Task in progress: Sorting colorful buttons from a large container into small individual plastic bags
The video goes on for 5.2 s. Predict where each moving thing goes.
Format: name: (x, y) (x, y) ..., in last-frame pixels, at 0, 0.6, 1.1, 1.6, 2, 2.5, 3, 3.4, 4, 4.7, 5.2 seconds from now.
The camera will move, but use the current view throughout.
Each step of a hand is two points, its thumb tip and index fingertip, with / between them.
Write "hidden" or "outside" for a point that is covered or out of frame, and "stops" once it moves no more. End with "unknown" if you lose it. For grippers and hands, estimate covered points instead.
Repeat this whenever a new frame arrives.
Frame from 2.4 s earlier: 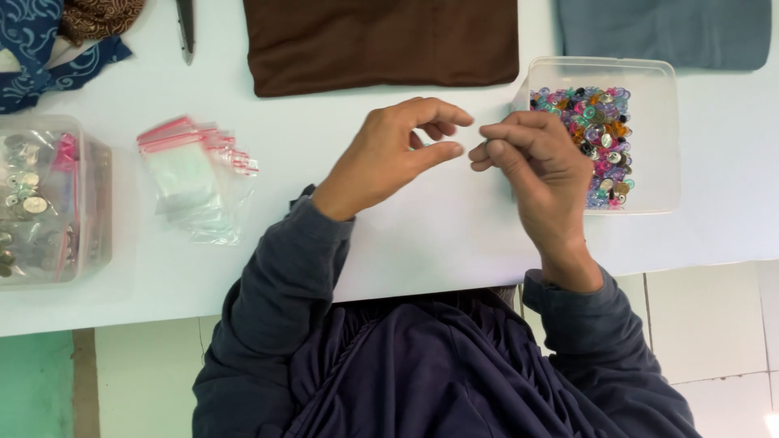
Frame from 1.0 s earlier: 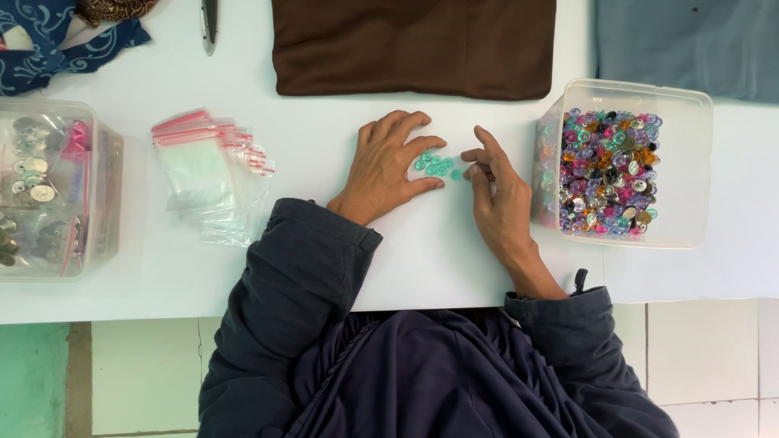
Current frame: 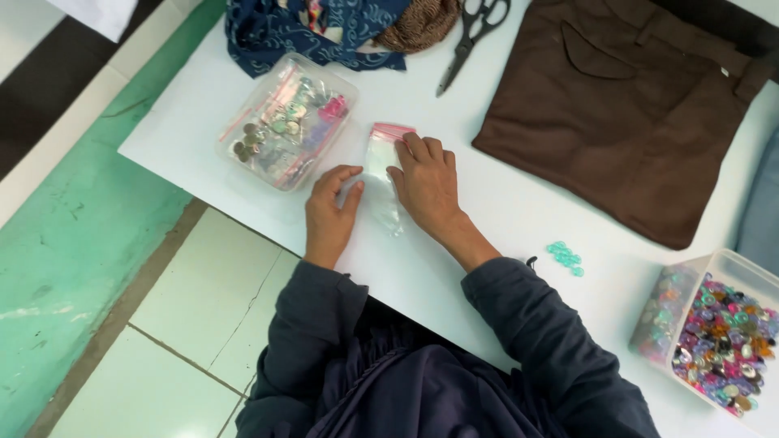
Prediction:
small clear zip bag with red seal: (387, 164) (386, 182) (527, 229) (632, 218) (674, 218) (619, 207) (596, 220) (595, 220) (595, 221) (614, 225) (608, 198)
left hand: (360, 183)/(360, 170) (354, 182)/(351, 169) (511, 226)/(515, 224) (658, 223)/(657, 197) (646, 232)/(649, 207) (613, 231)/(631, 200) (593, 236)/(614, 198) (596, 231)/(613, 197) (594, 236)/(631, 209) (600, 243)/(630, 217) (596, 236)/(615, 215)
right hand: (395, 170)/(399, 147) (400, 177)/(400, 177) (559, 234)/(567, 207) (637, 250)/(640, 248) (609, 232)/(618, 240) (604, 235)/(612, 244) (607, 233)/(610, 243) (609, 230)/(615, 239) (602, 233)/(599, 233) (626, 233)/(635, 226) (630, 245)/(616, 219)

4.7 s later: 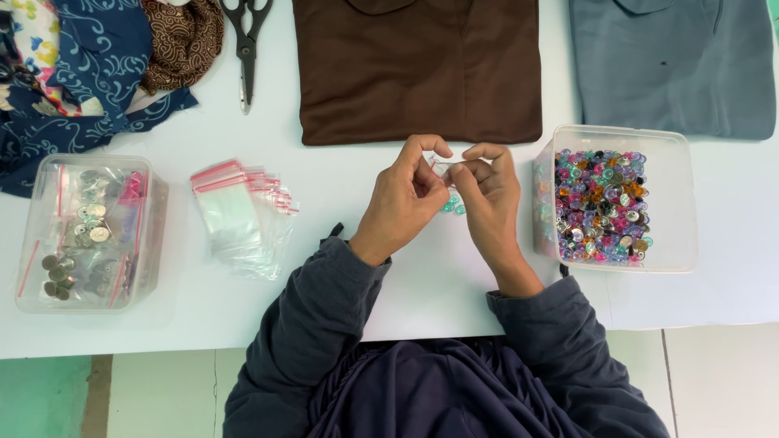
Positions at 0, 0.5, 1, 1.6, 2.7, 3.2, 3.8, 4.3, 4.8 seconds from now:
small clear zip bag with red seal: (442, 168) (424, 145) (439, 162) (450, 147) (437, 185) (448, 204) (452, 197) (443, 180) (432, 159)
teal translucent button: hidden hidden hidden hidden (461, 213) (469, 196) (467, 192) (458, 179) hidden
left hand: (440, 191)/(448, 155) (436, 184)/(437, 158) (443, 192)/(458, 156) (444, 181)/(465, 174) (435, 174)/(434, 177) (442, 202)/(433, 206) (441, 200)/(447, 213) (439, 189)/(447, 200) (409, 152)/(420, 155)
right hand: (456, 169)/(462, 157) (466, 178)/(441, 161) (449, 190)/(448, 176) (460, 182)/(468, 181) (486, 184)/(476, 169) (467, 204)/(471, 192) (466, 197)/(465, 182) (469, 184)/(456, 172) (459, 202)/(450, 187)

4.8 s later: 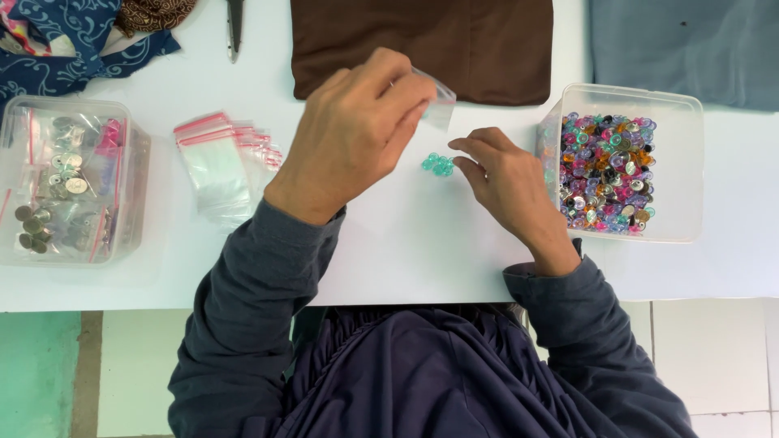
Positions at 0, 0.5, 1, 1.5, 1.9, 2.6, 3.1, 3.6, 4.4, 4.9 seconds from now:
small clear zip bag with red seal: (436, 102) (427, 97) (456, 133) (443, 135) (452, 141) (428, 127) (411, 117) (420, 132) (433, 116) (409, 86)
teal translucent button: hidden (456, 165) (467, 137) (446, 134) hidden hidden hidden hidden hidden hidden
left hand: (410, 94)/(423, 97) (400, 105)/(428, 113) (406, 135)/(436, 146) (410, 136)/(434, 151) (414, 127)/(433, 138) (434, 139)/(436, 153) (403, 107)/(412, 106) (415, 145)/(420, 146) (439, 143)/(442, 147) (390, 84)/(399, 84)
right hand: (461, 162)/(452, 145) (461, 170)/(459, 163) (473, 138)/(471, 128) (456, 125)/(451, 126) (455, 132)/(451, 125) (470, 112)/(464, 112) (453, 125)/(451, 117) (450, 136)/(453, 124) (449, 109)/(441, 107) (472, 105)/(473, 108)

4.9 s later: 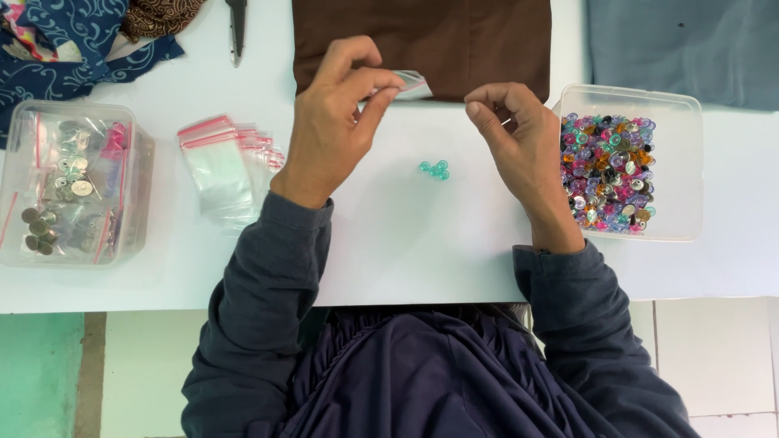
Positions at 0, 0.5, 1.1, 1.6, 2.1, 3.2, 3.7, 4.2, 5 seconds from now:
small clear zip bag with red seal: (409, 86) (415, 112) (452, 126) (411, 76) (428, 126) (446, 144) (407, 71) (426, 104) (424, 87)
left hand: (390, 85)/(399, 85) (423, 132)/(418, 125) (430, 141)/(423, 157) (381, 83)/(395, 77) (410, 126)/(420, 126) (443, 145)/(436, 150) (382, 77)/(392, 75) (412, 110)/(416, 110) (402, 95)/(410, 89)
right hand: (472, 106)/(472, 109) (467, 124)/(431, 114) (483, 122)/(457, 121) (474, 131)/(449, 125) (450, 167)/(447, 160) (480, 144)/(453, 138) (483, 136)/(455, 122) (459, 186)/(458, 181) (469, 128)/(467, 116)

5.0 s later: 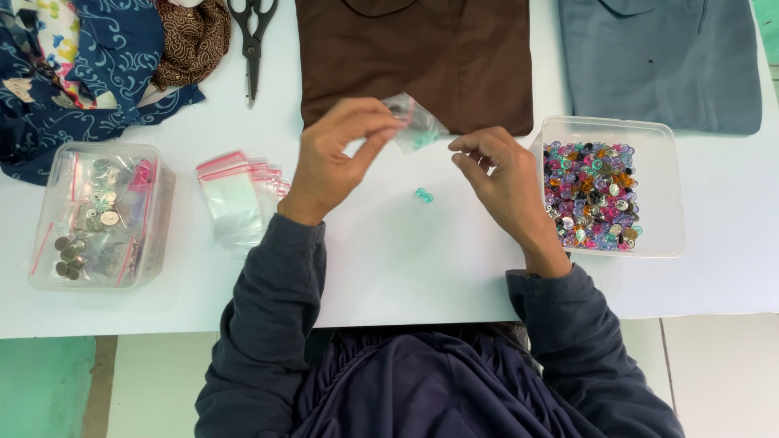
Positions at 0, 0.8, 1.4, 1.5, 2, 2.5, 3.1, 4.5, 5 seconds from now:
small clear zip bag with red seal: (414, 123) (421, 153) (403, 126) (405, 141) (398, 146) (422, 164) (414, 132) (444, 150) (444, 141)
teal translucent button: (420, 192) (455, 160) hidden hidden hidden hidden hidden hidden hidden
teal translucent button: (427, 197) (427, 197) (427, 197) (427, 197) (433, 173) hidden hidden hidden hidden
left hand: (395, 130)/(402, 125) (406, 170)/(413, 168) (392, 143)/(397, 140) (394, 141)/(400, 136) (391, 151)/(397, 148) (417, 172)/(419, 171) (401, 138)/(407, 136) (434, 171)/(435, 161) (430, 152)/(439, 156)
right hand: (459, 157)/(456, 146) (458, 169)/(460, 155) (438, 173)/(432, 160) (431, 189)/(426, 175) (439, 179)/(438, 165) (433, 148)/(434, 131) (453, 151)/(455, 130) (439, 164)/(444, 156) (441, 166)/(453, 131)

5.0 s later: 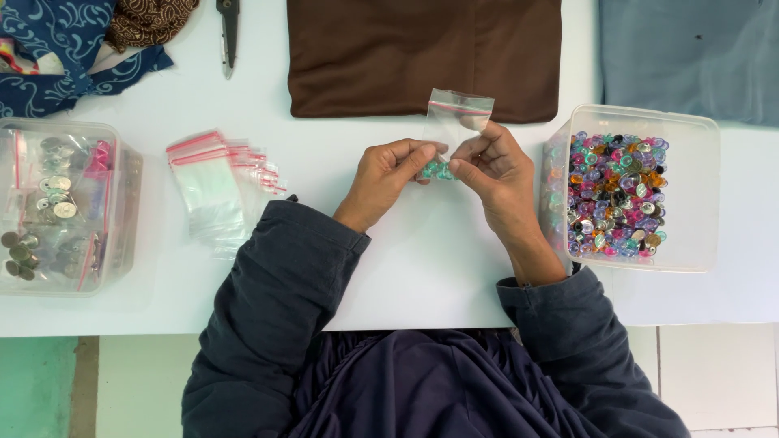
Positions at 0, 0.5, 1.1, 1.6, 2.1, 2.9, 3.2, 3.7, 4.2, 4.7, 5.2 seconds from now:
small clear zip bag with red seal: (454, 134) (450, 129) (458, 137) (466, 142) (456, 143) (440, 154) (457, 141) (459, 150) (455, 134) (454, 142) (443, 144)
left hand: (437, 149)/(446, 152) (447, 169)/(446, 163) (438, 158)/(442, 164) (444, 159)/(441, 170) (451, 172)/(442, 176) (456, 173)/(453, 175) (445, 159)/(450, 159) (439, 156)/(441, 150) (444, 164)/(439, 165) (444, 160)/(444, 153) (438, 155)/(442, 147)
right hand: (448, 163)/(464, 122) (444, 164)/(460, 121) (461, 165)/(475, 119) (450, 170)/(463, 123) (456, 161)/(475, 114) (445, 164)/(458, 128) (459, 154)/(458, 154) stops

